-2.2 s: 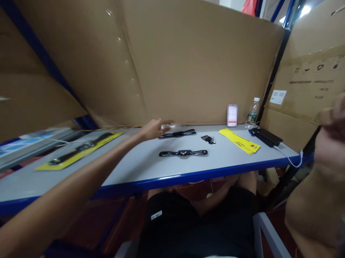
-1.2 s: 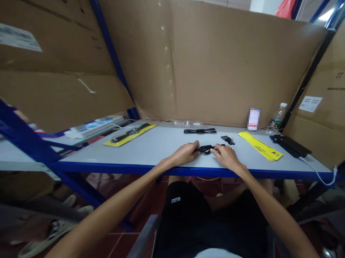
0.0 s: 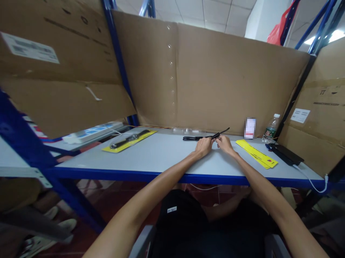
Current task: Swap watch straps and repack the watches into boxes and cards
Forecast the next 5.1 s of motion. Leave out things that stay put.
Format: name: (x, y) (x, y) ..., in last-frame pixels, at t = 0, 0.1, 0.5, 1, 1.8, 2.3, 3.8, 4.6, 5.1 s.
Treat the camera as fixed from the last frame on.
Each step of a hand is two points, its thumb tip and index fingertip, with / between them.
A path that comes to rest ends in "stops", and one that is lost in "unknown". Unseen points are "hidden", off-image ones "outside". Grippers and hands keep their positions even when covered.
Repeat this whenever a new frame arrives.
right hand: (217, 139)/(217, 144) (216, 140)/(216, 145) (216, 142)/(216, 146) (217, 137)/(216, 144) (218, 144)/(216, 139) (218, 141)/(215, 136) (219, 140)/(216, 135) (218, 142)/(214, 139) (220, 142)/(215, 138)

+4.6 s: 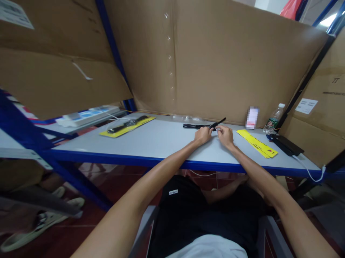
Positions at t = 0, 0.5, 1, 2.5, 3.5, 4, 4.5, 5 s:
black two-handled spokeshave (watch-like): (213, 126) (215, 126) (215, 126) (214, 126) (214, 129) (213, 129) (213, 130) (206, 126)
left hand: (213, 128)/(210, 134) (212, 129)/(209, 134) (212, 129)/(209, 134) (213, 129)/(210, 134) (214, 130)/(211, 134) (213, 131)/(211, 135) (213, 134)/(209, 137) (204, 127)/(200, 133)
right hand: (219, 131)/(215, 128) (221, 131)/(217, 127) (221, 131)/(218, 125) (222, 129)/(216, 129) (217, 132)/(216, 131) (219, 135)/(215, 133) (217, 138)/(215, 136) (216, 138)/(215, 138)

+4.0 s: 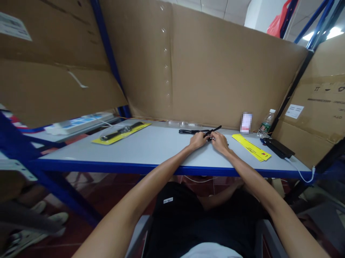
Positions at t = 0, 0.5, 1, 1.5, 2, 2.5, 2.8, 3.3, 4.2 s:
black two-handled spokeshave (watch-like): (208, 134) (208, 135) (201, 132) (198, 134) (199, 136) (195, 136) stops
small square metal blade: hidden hidden (207, 141) (206, 141) (206, 141) (217, 141) (221, 140) (222, 138) hidden
left hand: (209, 137)/(206, 140) (208, 139)/(205, 142) (199, 132)/(196, 138) (192, 136)/(188, 138) (197, 136)/(198, 136) (215, 143)/(216, 141) (217, 143)/(219, 136) (219, 144)/(222, 138) (145, 128)/(138, 123)
right hand: (214, 140)/(210, 138) (212, 143)/(210, 141) (212, 143)/(211, 143) (212, 143)/(209, 143) (220, 133)/(218, 132) unknown

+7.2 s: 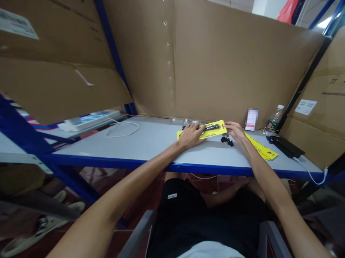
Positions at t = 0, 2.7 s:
black spokeshave with silver screws (watch-like): (201, 129) (194, 149)
yellow backing card: (204, 132) (256, 148)
clear plastic blister cover: (201, 128) (191, 123)
left hand: (206, 138)/(205, 126) (191, 123)/(188, 125)
right hand: (223, 126)/(225, 125) (272, 213)/(268, 212)

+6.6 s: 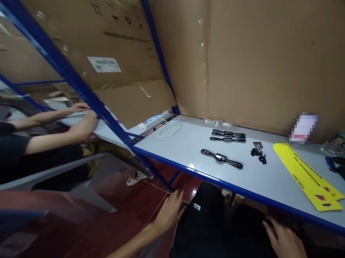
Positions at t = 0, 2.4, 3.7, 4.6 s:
black spokeshave with silver screws (watch-like): (221, 158) (221, 158) (230, 147) (230, 140)
left hand: (184, 206)/(185, 192) (192, 148)/(193, 155) (224, 149)/(223, 149) (228, 145)/(225, 149)
right hand: (267, 225)/(265, 218) (224, 222)/(230, 231) (240, 146)/(239, 146) (291, 132)/(289, 133)

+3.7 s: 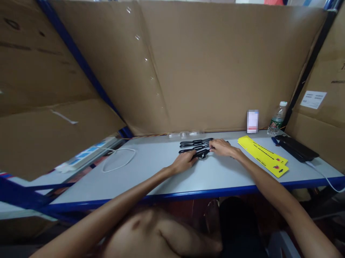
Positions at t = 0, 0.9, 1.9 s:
black spokeshave with silver screws (watch-like): (201, 153) (199, 146) (202, 144)
left hand: (196, 158)/(196, 158) (199, 152)/(197, 158) (201, 149)/(197, 156)
right hand: (211, 150)/(210, 150) (246, 125)/(245, 126) (240, 119)/(240, 120)

